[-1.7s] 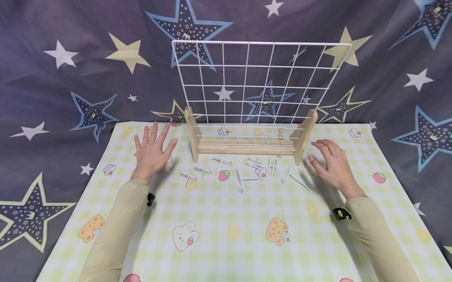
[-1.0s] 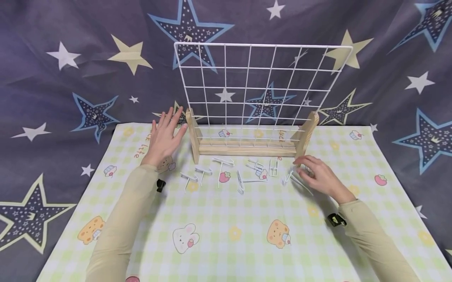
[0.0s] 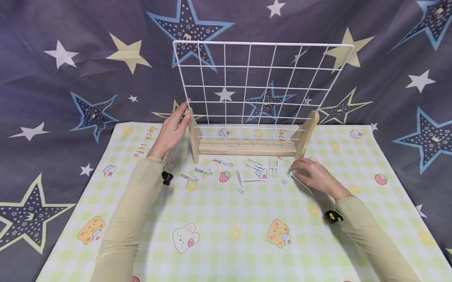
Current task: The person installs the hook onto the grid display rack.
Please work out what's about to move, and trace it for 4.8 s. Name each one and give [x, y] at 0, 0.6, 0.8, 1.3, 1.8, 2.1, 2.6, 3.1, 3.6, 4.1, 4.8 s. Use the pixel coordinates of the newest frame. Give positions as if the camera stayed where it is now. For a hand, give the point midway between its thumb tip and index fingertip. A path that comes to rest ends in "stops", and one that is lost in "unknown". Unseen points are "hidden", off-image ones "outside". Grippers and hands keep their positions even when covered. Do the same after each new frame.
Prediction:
long white wire hook: [292, 178] [291, 178] [289, 178] [287, 171] [280, 160] [276, 154] [272, 147] [267, 141] [257, 139] [251, 139] [249, 139]
right hand: [286, 171] [285, 170] [285, 170] [283, 163] [279, 154] [276, 149] [273, 141] [266, 136] [257, 136] [251, 136] [248, 138]

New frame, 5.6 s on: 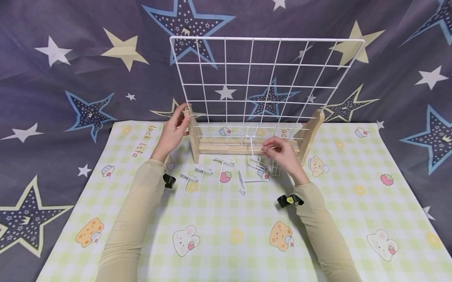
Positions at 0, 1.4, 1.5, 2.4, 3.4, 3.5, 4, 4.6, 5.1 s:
long white wire hook: [246, 182] [246, 182] [246, 182] [246, 182] [242, 186] [241, 186] [234, 186] [230, 186] [225, 178]
right hand: [258, 147] [246, 163] [245, 165] [235, 175] [233, 178] [233, 179] [230, 180] [227, 179] [222, 171]

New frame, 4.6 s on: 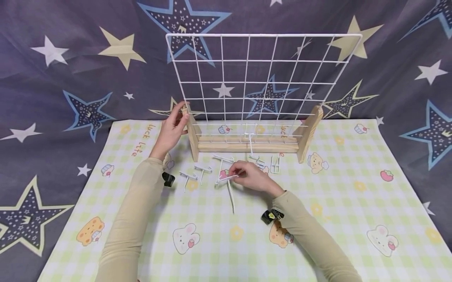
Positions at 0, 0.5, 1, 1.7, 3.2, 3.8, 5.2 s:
long white wire hook: [229, 184] [224, 176] [224, 173] [240, 154] [273, 126] stops
right hand: [226, 177] [220, 169] [221, 165] [239, 147] [272, 124] [270, 119] [270, 127]

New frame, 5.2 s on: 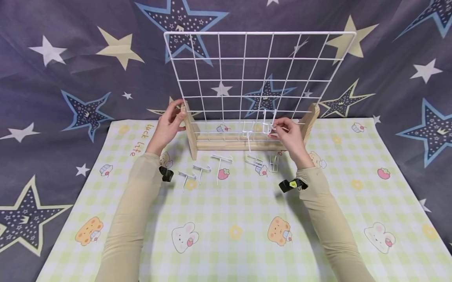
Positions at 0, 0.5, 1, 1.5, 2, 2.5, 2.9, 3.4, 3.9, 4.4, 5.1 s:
right hand: [268, 126] [265, 133] [263, 139] [255, 146] [255, 150] [263, 151] [269, 151] [270, 157] stops

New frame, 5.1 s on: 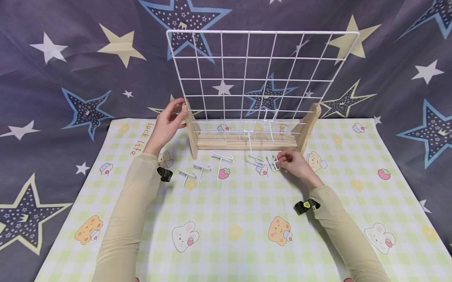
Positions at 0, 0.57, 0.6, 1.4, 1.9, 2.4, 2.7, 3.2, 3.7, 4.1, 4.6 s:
short white wire hook: [273, 163] [276, 158] [276, 158] [286, 146] [289, 132] [294, 117] [296, 109] [292, 105] stops
right hand: [271, 160] [273, 157] [274, 157] [284, 146] [287, 132] [291, 118] [294, 110] [291, 106] [288, 110] [287, 111] [287, 124]

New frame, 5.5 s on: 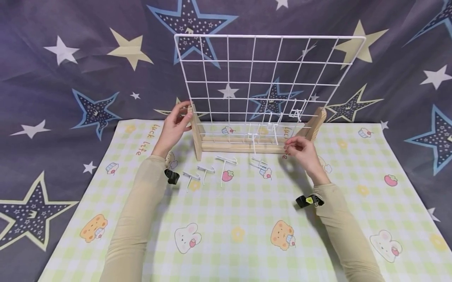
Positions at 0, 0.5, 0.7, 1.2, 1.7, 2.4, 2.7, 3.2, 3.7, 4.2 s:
short white wire hook: [259, 164] [259, 164] [259, 164] [259, 164] [259, 166] [259, 167] [261, 168] [264, 167] [270, 163] [276, 160]
right hand: [280, 145] [265, 154] [261, 156] [257, 158] [254, 162] [254, 164] [257, 165] [262, 163] [268, 160] [273, 157]

